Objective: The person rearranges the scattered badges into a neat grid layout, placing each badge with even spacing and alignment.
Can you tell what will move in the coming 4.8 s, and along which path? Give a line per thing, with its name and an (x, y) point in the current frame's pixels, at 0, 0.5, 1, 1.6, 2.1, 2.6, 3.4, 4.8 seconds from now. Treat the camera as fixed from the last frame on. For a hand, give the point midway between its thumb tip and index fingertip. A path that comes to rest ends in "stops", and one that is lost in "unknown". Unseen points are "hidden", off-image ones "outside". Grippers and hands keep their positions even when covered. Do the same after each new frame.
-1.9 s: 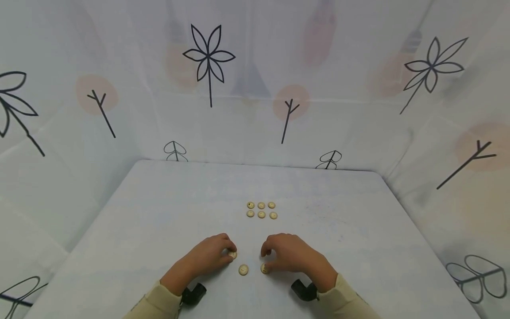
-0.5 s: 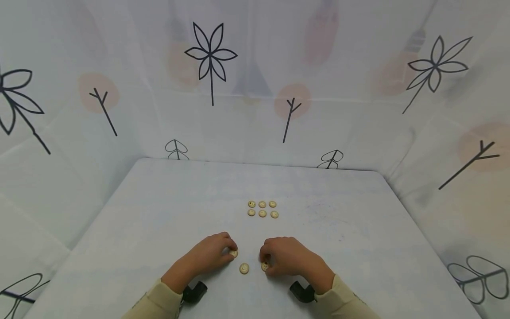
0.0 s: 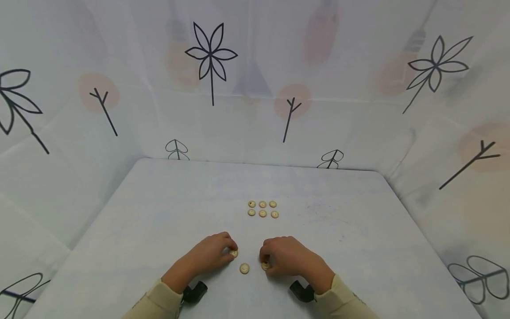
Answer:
round gold badge: (265, 266) (265, 261) (268, 247) (273, 234) (276, 229) (277, 225) stops
right hand: (272, 270) (270, 266) (274, 251) (279, 238) (282, 232) (282, 227) stops

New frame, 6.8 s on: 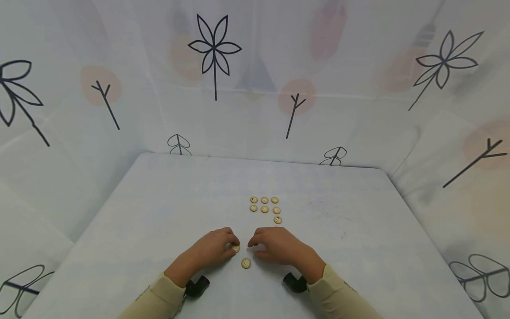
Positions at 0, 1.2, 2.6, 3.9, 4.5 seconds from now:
round gold badge: (245, 263) (245, 263) (246, 261) (259, 229) (263, 223)
right hand: (260, 254) (253, 268) (251, 264) (266, 232) (270, 225)

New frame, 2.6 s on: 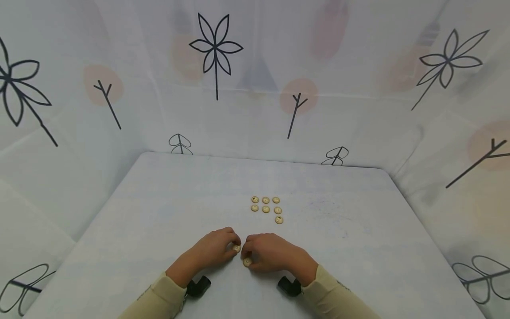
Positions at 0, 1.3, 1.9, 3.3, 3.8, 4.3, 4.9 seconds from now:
round gold badge: (247, 261) (261, 229) (264, 223) (267, 220) stops
round gold badge: (237, 248) (237, 248) (236, 248) (237, 247) (235, 244) (240, 236) (246, 227)
left hand: (245, 250) (245, 252) (245, 251) (246, 252) (245, 248) (249, 240) (255, 230)
right hand: (252, 264) (267, 232) (271, 226) stops

